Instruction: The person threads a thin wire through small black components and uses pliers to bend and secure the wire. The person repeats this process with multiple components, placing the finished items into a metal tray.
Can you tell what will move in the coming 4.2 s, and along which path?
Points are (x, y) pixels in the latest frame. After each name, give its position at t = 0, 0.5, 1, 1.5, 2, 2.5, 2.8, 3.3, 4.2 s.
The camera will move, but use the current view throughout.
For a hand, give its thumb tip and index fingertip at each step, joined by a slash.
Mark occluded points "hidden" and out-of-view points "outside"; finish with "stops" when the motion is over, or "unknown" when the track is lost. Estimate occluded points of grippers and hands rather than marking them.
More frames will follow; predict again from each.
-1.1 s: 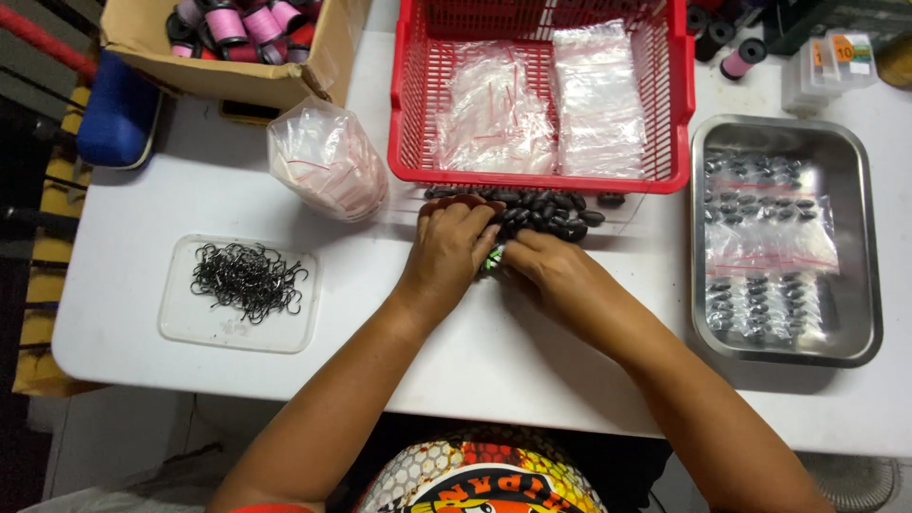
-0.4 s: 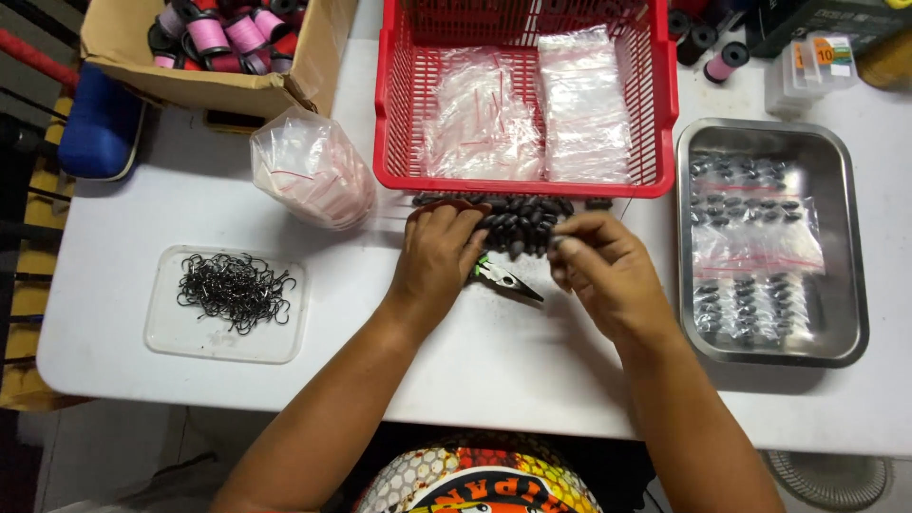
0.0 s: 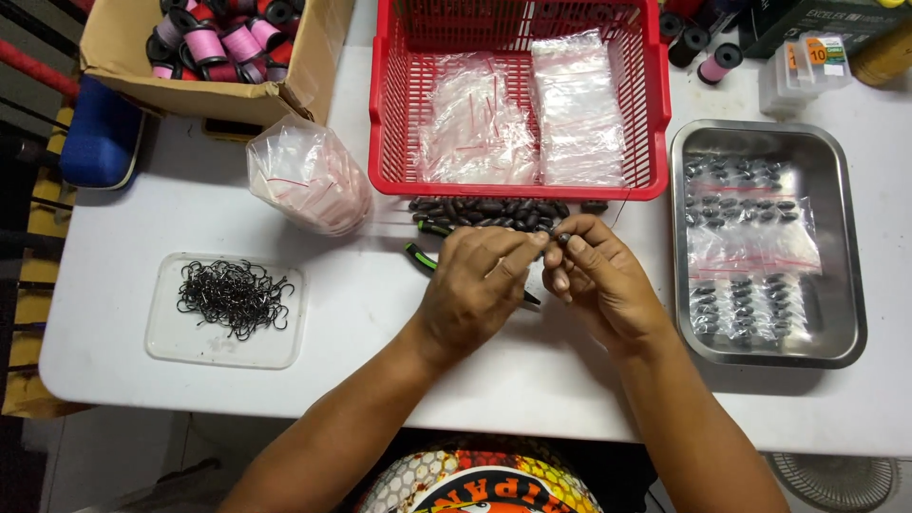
green and black pliers: (425, 261) (425, 261) (425, 261) (425, 261) (425, 261) (479, 273) stops
left hand: (528, 265)/(544, 242) (532, 275)/(558, 247) (530, 273)/(554, 244) (526, 268)/(542, 235) (525, 270)/(549, 240) (482, 240)/(481, 225) stops
right hand: (571, 241)/(558, 232) (567, 240)/(552, 235) (562, 244)/(551, 235) (565, 242)/(550, 236) (560, 245)/(548, 236) (512, 290)/(503, 288) (501, 278)/(493, 283) (507, 287)/(501, 293) (518, 296)/(503, 295)

